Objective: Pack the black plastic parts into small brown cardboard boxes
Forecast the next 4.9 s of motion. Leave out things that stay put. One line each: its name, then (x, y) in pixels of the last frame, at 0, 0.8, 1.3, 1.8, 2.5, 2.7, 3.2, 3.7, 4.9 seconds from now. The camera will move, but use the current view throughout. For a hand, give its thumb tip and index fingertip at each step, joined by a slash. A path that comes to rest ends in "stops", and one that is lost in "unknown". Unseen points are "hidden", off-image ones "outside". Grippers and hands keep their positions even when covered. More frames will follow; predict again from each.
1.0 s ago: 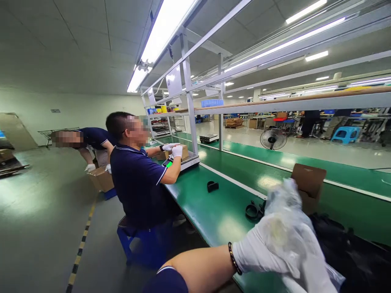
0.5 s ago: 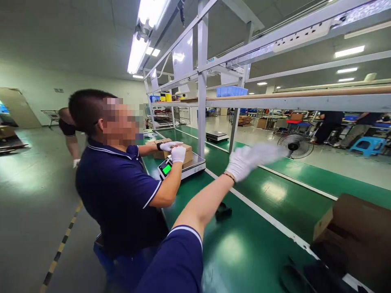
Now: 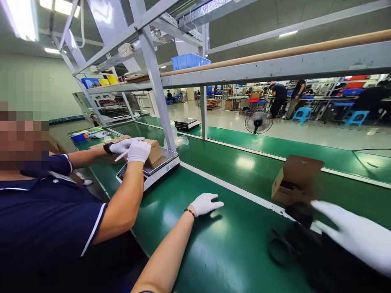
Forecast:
small brown cardboard box: (296, 184) (247, 216) (257, 237) (257, 237) (247, 231) (266, 271) (265, 268) outside outside
black plastic ring part: (206, 206) (203, 201) (236, 229) (300, 281) (292, 276) stops
left hand: (221, 200)/(218, 194) (207, 193)/(207, 192) unknown
right hand: (306, 208)/(301, 194) (272, 245)/(264, 243) unknown

